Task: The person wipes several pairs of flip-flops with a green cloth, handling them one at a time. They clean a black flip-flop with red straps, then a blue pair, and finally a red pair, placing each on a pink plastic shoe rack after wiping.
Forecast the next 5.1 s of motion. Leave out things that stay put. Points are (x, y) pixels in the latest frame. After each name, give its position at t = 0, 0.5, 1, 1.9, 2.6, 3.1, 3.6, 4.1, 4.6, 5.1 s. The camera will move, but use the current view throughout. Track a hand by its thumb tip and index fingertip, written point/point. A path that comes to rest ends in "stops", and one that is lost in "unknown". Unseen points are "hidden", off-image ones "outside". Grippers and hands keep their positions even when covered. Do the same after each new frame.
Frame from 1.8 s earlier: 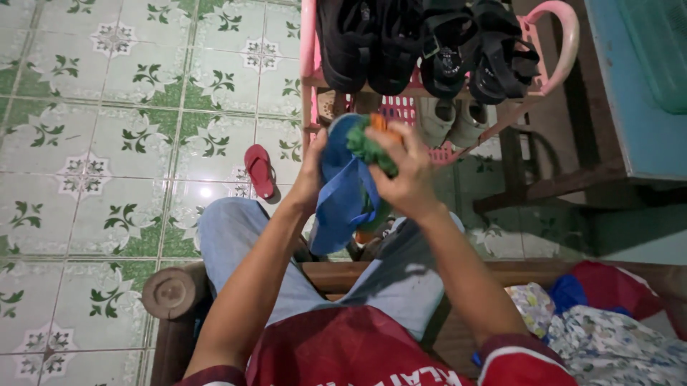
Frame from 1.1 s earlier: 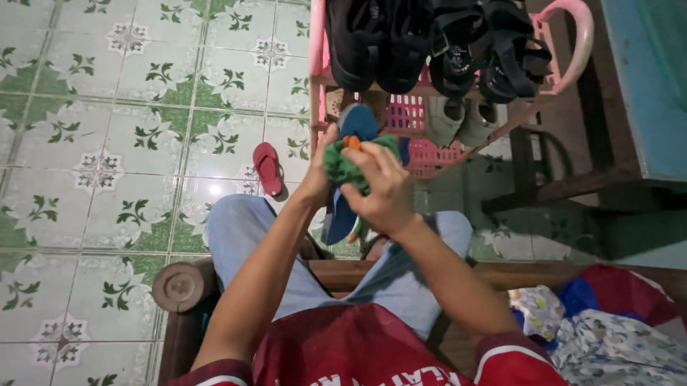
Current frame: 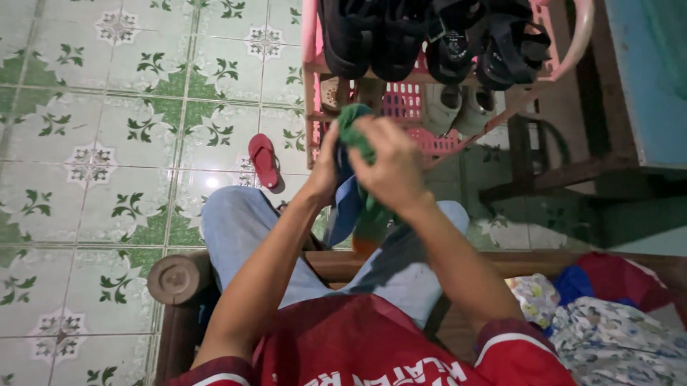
blue flip-flop: (345, 184) (348, 158) (343, 155) (335, 130) (342, 126) (322, 113) (320, 121) (325, 125) (337, 168) (332, 173)
green cloth with orange trim: (365, 172) (363, 197) (348, 191) (348, 193) (349, 206) (343, 206) (346, 203) (346, 201) (398, 181) (373, 185)
left hand: (332, 124)/(365, 127) (334, 111)/(369, 122) (318, 100)/(351, 100) (295, 88)/(341, 83) (300, 95)/(340, 88) (273, 89)/(326, 82) (268, 97)/(309, 85) (282, 110)/(323, 97) (308, 112)/(347, 117) (312, 116)/(351, 128)
right hand: (354, 150)/(357, 124) (358, 190)/(347, 168) (353, 199)/(339, 174) (348, 196)/(338, 174) (351, 158)/(352, 136) (346, 175)/(347, 156) (342, 180)/(342, 160) (342, 181)/(336, 160) (402, 145)/(401, 113) (365, 161)/(359, 136)

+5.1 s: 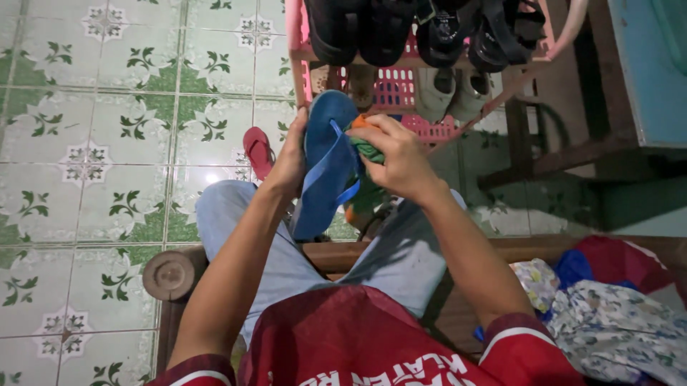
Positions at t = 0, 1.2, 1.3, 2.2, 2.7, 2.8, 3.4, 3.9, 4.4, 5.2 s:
blue flip-flop: (325, 166) (332, 151) (332, 151) (312, 148) (310, 149) (310, 149) (313, 149) (316, 137) (321, 143) (303, 122)
green cloth with orange trim: (366, 177) (362, 193) (360, 195) (369, 179) (369, 178) (369, 178) (364, 167) (328, 189) (338, 195) (331, 193)
left hand: (302, 109)/(343, 119) (299, 99)/(338, 112) (298, 101)/(337, 113) (266, 98)/(322, 96) (263, 99)/(317, 95) (262, 100)/(315, 95) (266, 101)/(315, 94) (272, 103)/(316, 98) (281, 104)/(320, 109) (251, 93)/(294, 76)
right hand: (357, 152)/(349, 127) (354, 164)/(350, 138) (351, 172)/(346, 150) (376, 149)/(375, 130) (375, 152)/(374, 132) (375, 151)/(374, 133) (361, 163)/(371, 131) (323, 189)/(317, 162) (330, 179)/(318, 144) (333, 182)/(335, 143)

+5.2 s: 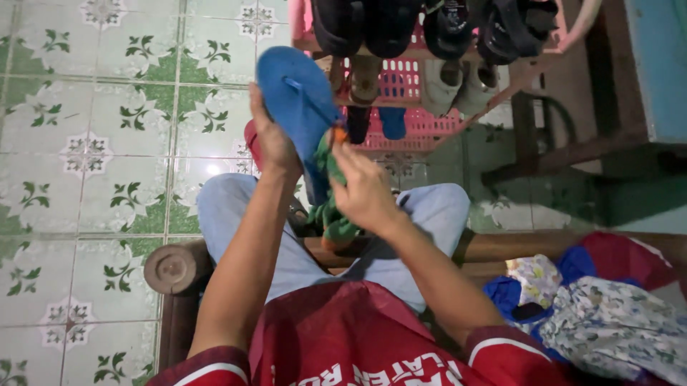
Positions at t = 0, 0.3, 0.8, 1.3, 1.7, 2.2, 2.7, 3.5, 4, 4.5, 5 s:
blue flip-flop: (302, 118) (292, 113) (315, 126) (319, 131) (329, 138) (303, 132) (324, 166) (325, 150) (311, 118) (281, 106) (310, 111)
green cloth with orange trim: (331, 191) (324, 198) (340, 188) (331, 197) (347, 204) (331, 211) (366, 173) (362, 159) (341, 184) (322, 202) (336, 190)
left hand: (248, 88)/(292, 70) (239, 84)/(286, 68) (275, 95)/(322, 89) (275, 89)/(328, 90) (292, 97)/(327, 93) (257, 82)/(311, 76) (304, 106)/(334, 107) (286, 92)/(327, 84) (263, 90)/(308, 75) (225, 93)/(282, 71) (262, 98)/(301, 78)
right hand: (333, 179)/(334, 140) (331, 194)/(326, 156) (347, 163)/(340, 113) (339, 197)/(313, 164) (341, 170)/(322, 135) (350, 208)/(312, 183) (369, 157)/(349, 97) (366, 148)/(361, 95) (325, 161)/(324, 133) (326, 173)/(321, 148) (338, 148)/(340, 121)

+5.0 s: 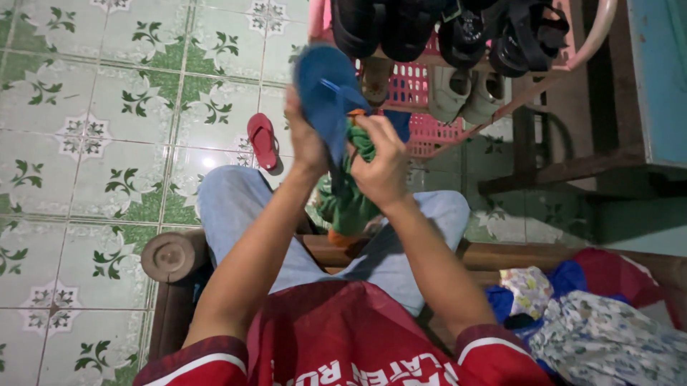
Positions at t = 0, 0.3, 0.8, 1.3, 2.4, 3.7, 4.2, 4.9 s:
blue flip-flop: (327, 107) (308, 94) (378, 126) (399, 156) (423, 114) hidden hidden (441, 121)
green cloth with orange trim: (348, 188) (351, 192) (380, 204) (382, 206) (406, 155) (309, 174) (317, 176) (334, 150)
red flip-flop: (262, 140) (262, 140) (262, 140) (262, 140) (262, 140) (286, 156) (289, 145) (312, 113)
left hand: (282, 90)/(321, 73) (249, 75)/(311, 64) (347, 101)/(366, 91) (378, 123)/(381, 129) (313, 141)/(302, 141) (286, 161)/(280, 164) (286, 148)/(273, 142) (310, 130)/(289, 112)
right hand: (354, 146)/(358, 120) (364, 160)/(364, 134) (388, 174)/(390, 153) (402, 173)/(401, 171) (430, 116)/(436, 108) (312, 154)/(313, 151) (321, 157)/(322, 154) (316, 121)/(327, 115)

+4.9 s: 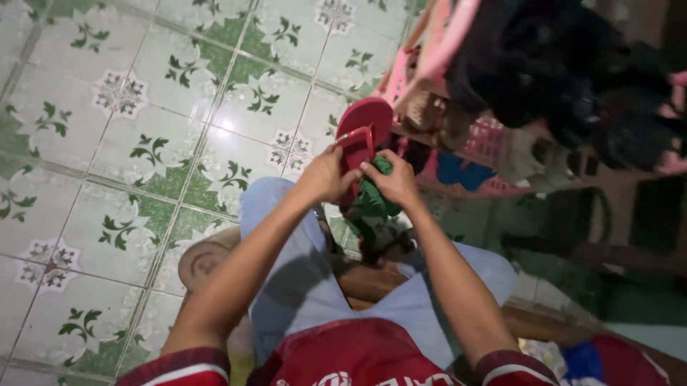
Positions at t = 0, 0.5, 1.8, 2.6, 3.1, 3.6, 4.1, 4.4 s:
green cloth with orange trim: (375, 195) (428, 254) (416, 252) (430, 257) (428, 258) (451, 263) (489, 216) (452, 280)
red flip-flop: (360, 145) (406, 182) (407, 146) (414, 154) (420, 149) (398, 147) (418, 192) (420, 197)
left hand: (358, 173)/(341, 148) (370, 168)/(394, 170) (378, 151)/(409, 158) (387, 150)/(416, 152) (392, 158)/(418, 152) (368, 142)/(414, 138) (393, 176)/(427, 182) (395, 178)/(433, 190)
right hand: (366, 165)/(376, 159) (444, 210)/(437, 196) (421, 237)/(429, 210) (432, 213)/(445, 189) (434, 227)/(446, 202) (476, 230)/(491, 213) (467, 203)/(498, 178) (446, 273)/(430, 250)

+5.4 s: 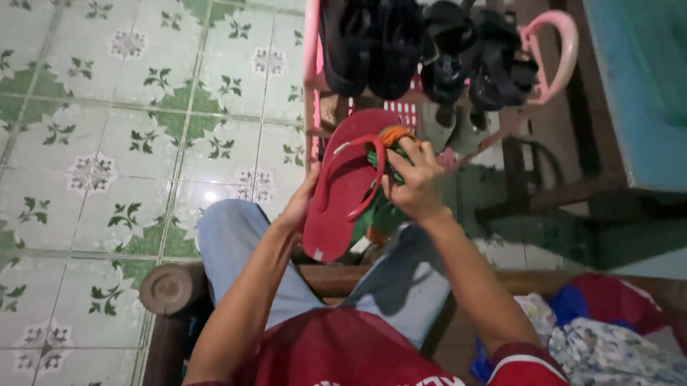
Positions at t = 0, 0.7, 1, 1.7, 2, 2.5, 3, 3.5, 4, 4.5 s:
green cloth with orange trim: (383, 191) (409, 156) (360, 171) (352, 164) (400, 187) (371, 202) (365, 184) (382, 206) (361, 199) (337, 209)
red flip-flop: (346, 184) (353, 182) (347, 184) (349, 188) (359, 182) (345, 175) (349, 172) (356, 162) (351, 167) (344, 132)
left hand: (313, 160)/(347, 165) (327, 165)/(353, 176) (321, 166)/(350, 171) (325, 163)/(354, 169) (334, 167)/(362, 179) (322, 159)/(354, 170) (341, 157)/(356, 152) (336, 147)/(362, 165) (333, 144)/(359, 153) (312, 129)/(343, 139)
right hand: (383, 170)/(382, 146) (421, 130)/(413, 89) (354, 177)/(354, 149) (352, 181)/(348, 160) (401, 122)/(408, 103) (368, 196)/(360, 181) (351, 167)/(356, 147) (363, 162)/(366, 149) (355, 170)/(354, 148) (341, 206)/(331, 183)

